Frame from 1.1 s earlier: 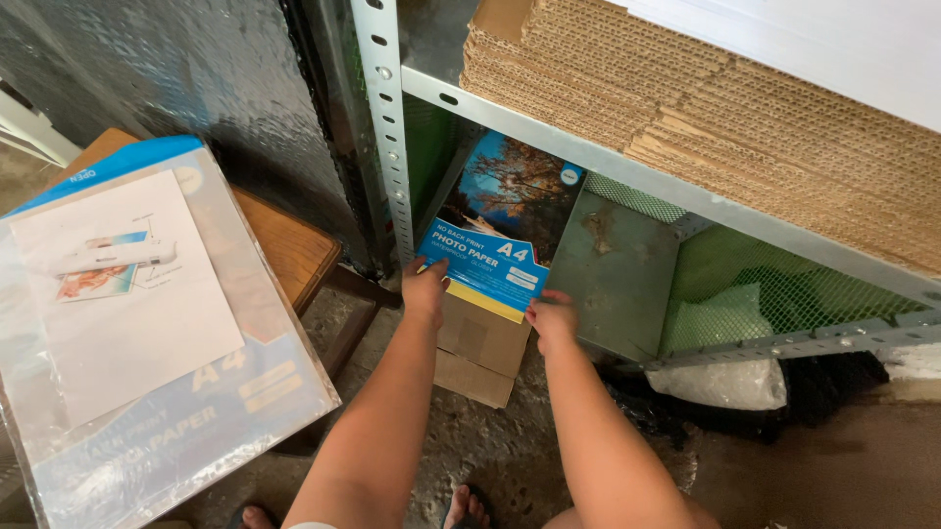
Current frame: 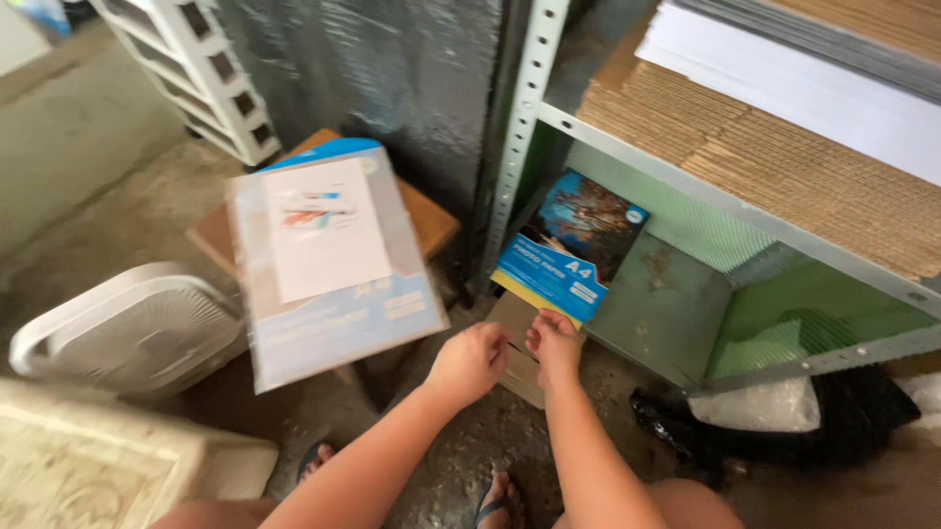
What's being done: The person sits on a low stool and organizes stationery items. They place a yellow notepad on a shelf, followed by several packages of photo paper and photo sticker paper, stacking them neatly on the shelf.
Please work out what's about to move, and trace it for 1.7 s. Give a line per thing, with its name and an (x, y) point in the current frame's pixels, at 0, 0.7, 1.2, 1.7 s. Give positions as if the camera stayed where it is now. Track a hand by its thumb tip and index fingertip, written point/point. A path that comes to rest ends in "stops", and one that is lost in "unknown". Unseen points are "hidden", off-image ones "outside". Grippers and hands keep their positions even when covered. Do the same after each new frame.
left hand: (508, 350)/(504, 346) (229, 332)/(212, 326) (258, 346)/(251, 339) (271, 340)/(268, 334)
right hand: (537, 319)/(540, 312) (439, 287)/(448, 283) (426, 296)/(436, 284) (430, 295)/(437, 286)

